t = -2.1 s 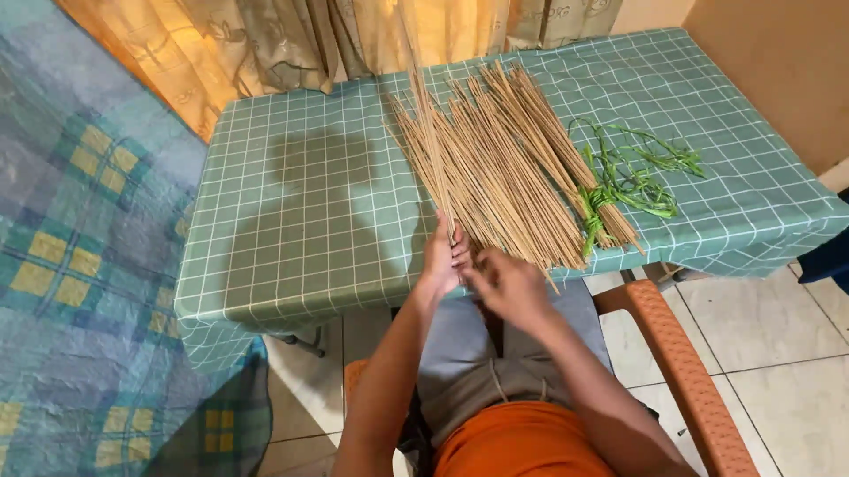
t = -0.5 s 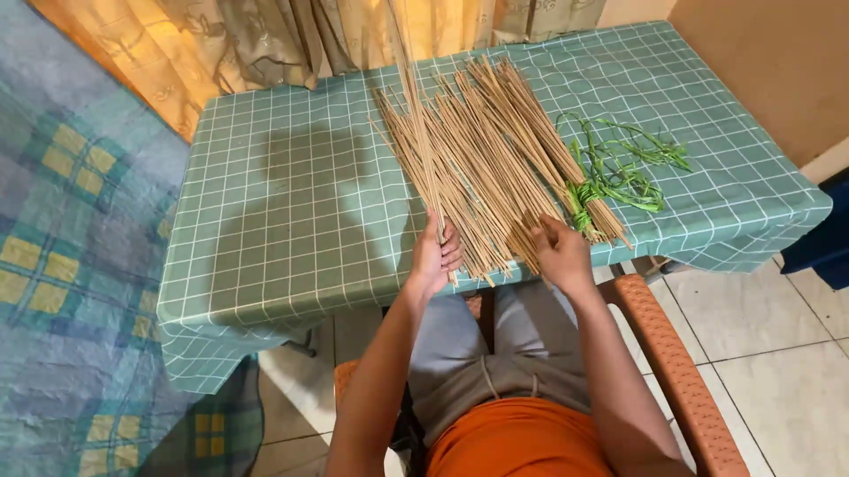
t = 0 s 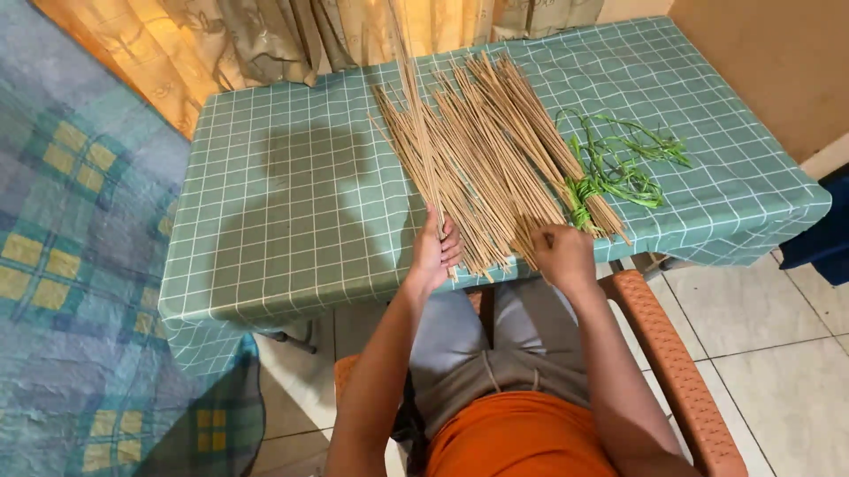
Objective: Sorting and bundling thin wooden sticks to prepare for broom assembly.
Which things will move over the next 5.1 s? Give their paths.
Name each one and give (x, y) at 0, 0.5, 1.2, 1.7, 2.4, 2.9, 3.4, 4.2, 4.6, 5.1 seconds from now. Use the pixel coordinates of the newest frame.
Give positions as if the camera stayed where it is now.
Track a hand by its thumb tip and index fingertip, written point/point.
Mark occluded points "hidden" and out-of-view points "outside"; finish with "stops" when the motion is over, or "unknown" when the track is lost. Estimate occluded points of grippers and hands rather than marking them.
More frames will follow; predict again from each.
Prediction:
bunch of thin wooden sticks: (421, 135) (422, 136) (425, 137) (425, 143) (422, 139) (420, 136) (419, 143) (417, 138) (405, 149) (414, 149)
thin wooden stick: hidden (517, 155) (496, 165) hidden hidden hidden hidden hidden hidden hidden
left hand: (424, 203)/(448, 232) (425, 203)/(447, 232) (427, 203)/(452, 229) (446, 207)/(458, 233) (421, 204)/(451, 226) (454, 203)/(460, 221) (443, 204)/(458, 219) (432, 202)/(451, 223) (451, 210)/(454, 222) (413, 205)/(448, 223)
right hand: (534, 234)/(534, 234) (550, 222)/(545, 230) (516, 242)/(504, 241) (478, 261)/(469, 261) (533, 236)/(537, 240) (469, 263)/(462, 248) (513, 257)/(524, 237) (553, 225)/(551, 218) (461, 283)/(462, 276) (462, 283)/(478, 280)

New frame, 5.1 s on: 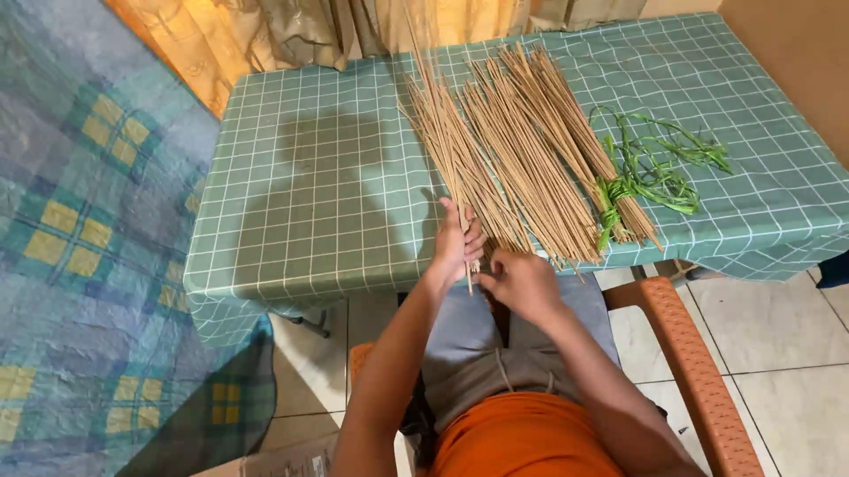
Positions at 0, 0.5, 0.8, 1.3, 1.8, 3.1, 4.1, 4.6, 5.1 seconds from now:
bunch of thin wooden sticks: (443, 139) (449, 136) (453, 135) (452, 129) (448, 121) (459, 128) (448, 123) stops
left hand: (438, 196)/(472, 216) (442, 198)/(474, 218) (449, 196)/(477, 218) (448, 195)/(476, 215) (449, 196)/(475, 216) (480, 198)/(485, 223) (438, 194)/(477, 219) stops
right hand: (481, 278)/(498, 276) (477, 301)/(489, 273) (477, 279)/(495, 269) (533, 240)/(555, 226) (562, 229)/(566, 228) (474, 277)/(484, 283) (481, 272)/(491, 256) (564, 238)/(565, 216) (588, 226)/(592, 195)

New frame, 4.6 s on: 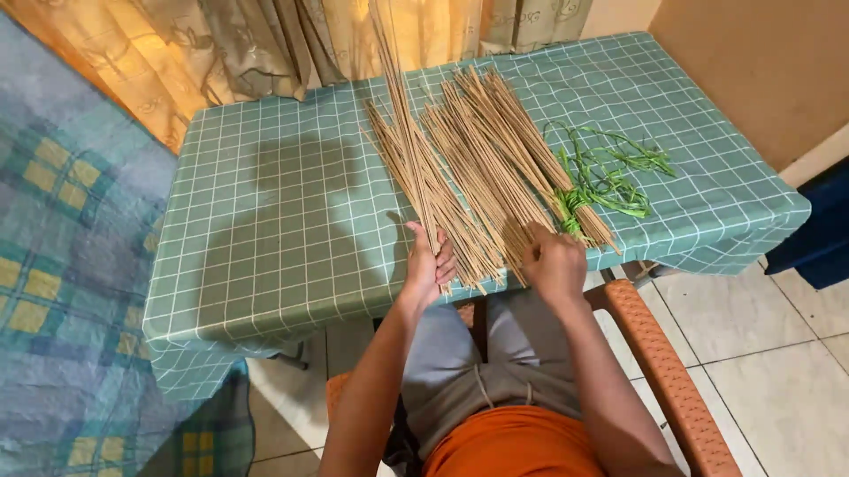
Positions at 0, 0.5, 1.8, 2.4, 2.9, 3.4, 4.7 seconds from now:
bunch of thin wooden sticks: (410, 148) (409, 147) (413, 147) (392, 158) (403, 159) stops
left hand: (405, 222)/(443, 241) (406, 222)/(446, 240) (425, 219)/(454, 234) (412, 218)/(439, 242) (402, 220)/(442, 239) (405, 218)/(443, 241) (417, 220)/(443, 237)
right hand: (530, 250)/(529, 228) (550, 237)/(550, 207) (453, 277)/(449, 268) (454, 295)/(452, 285) (450, 302)/(465, 293) (446, 314)/(457, 291) (527, 253)/(530, 256)

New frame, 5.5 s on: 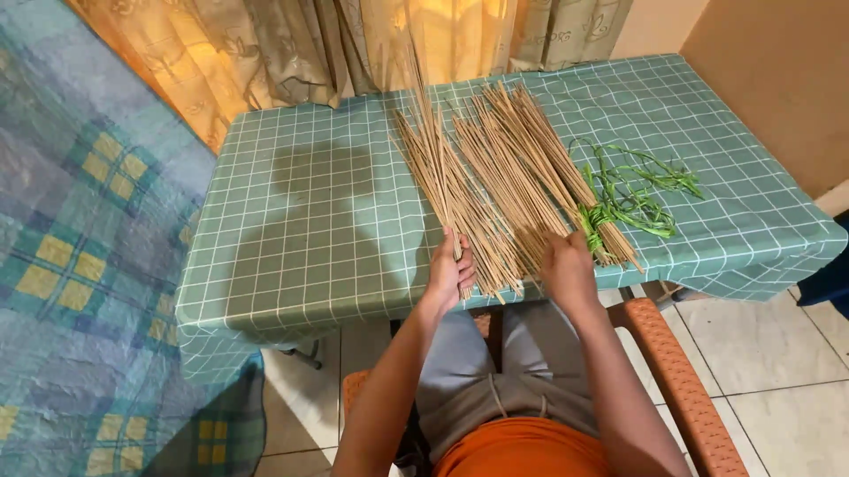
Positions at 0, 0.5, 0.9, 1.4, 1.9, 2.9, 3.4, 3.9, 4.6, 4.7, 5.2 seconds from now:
left hand: (442, 226)/(466, 245) (443, 226)/(467, 245) (442, 227)/(467, 247) (474, 227)/(479, 242) (447, 220)/(468, 244) (433, 224)/(461, 240) (433, 224)/(461, 242) (466, 227)/(466, 246) (459, 224)/(464, 248) (460, 224)/(463, 248) (468, 226)/(467, 244)
right hand: (549, 253)/(547, 238) (522, 262)/(531, 268) (552, 241)/(554, 243) (473, 281)/(475, 279) (481, 325)/(492, 311) (520, 260)/(536, 255) (555, 249)/(562, 253) (473, 290)/(466, 283) (535, 269)/(542, 268) (536, 258)/(542, 258) (476, 291)/(473, 289)

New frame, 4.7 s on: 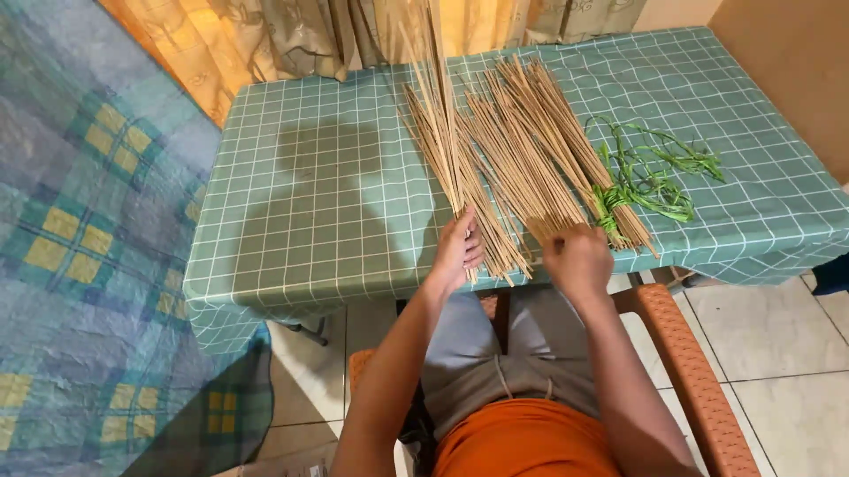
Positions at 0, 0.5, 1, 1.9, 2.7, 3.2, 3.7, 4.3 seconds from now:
thin wooden stick: hidden (438, 142) (420, 150) hidden hidden hidden hidden hidden
left hand: (470, 204)/(472, 229) (478, 206)/(476, 224) (480, 207)/(482, 226) (456, 202)/(473, 225) (485, 218)/(484, 233) (448, 200)/(473, 225) stops
right hand: (546, 240)/(552, 240) (484, 272)/(481, 270) (522, 249)/(528, 242) (568, 231)/(566, 225) (476, 283)/(486, 262) (478, 284)/(498, 271) (492, 264)/(506, 256) (573, 249)/(571, 218)

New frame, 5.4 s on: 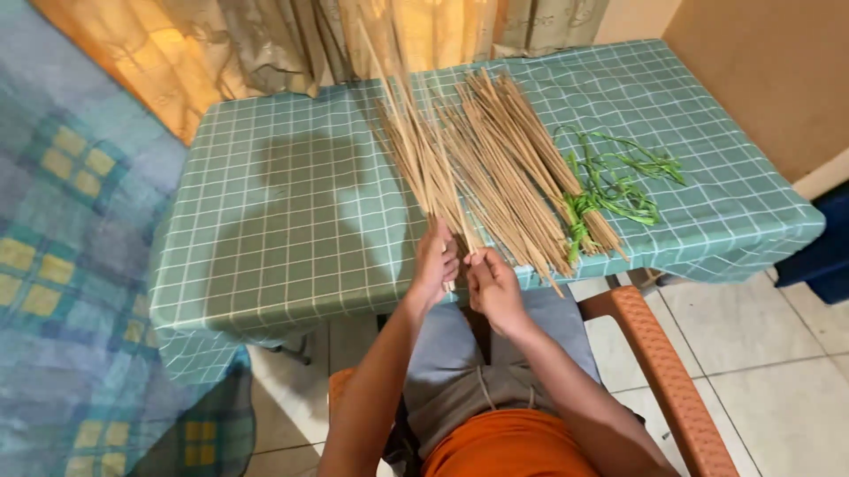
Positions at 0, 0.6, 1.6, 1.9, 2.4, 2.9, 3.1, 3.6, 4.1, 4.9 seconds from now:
bunch of thin wooden sticks: (417, 156) (393, 165) (398, 158) (419, 145) (427, 154) (417, 152) (420, 157) (404, 160) (395, 164) (409, 157)
thin wooden stick: hidden hidden hidden hidden hidden (543, 130) (443, 171) hidden hidden hidden
left hand: (439, 218)/(450, 237) (455, 222)/(449, 225) (441, 216)/(441, 238) (417, 214)/(455, 234) (422, 219)/(454, 239) (429, 219)/(450, 237) (471, 231)/(457, 234) (408, 218)/(444, 229) (402, 220)/(440, 233) (438, 219)/(444, 240)
right hand: (478, 255)/(467, 259) (461, 276)/(465, 281) (450, 297)/(466, 288) (505, 249)/(504, 247) (552, 240)/(561, 244) (515, 256)/(510, 250) (458, 289)/(455, 288) (458, 313)/(470, 307) (448, 315)/(466, 293) (538, 250)/(543, 245)

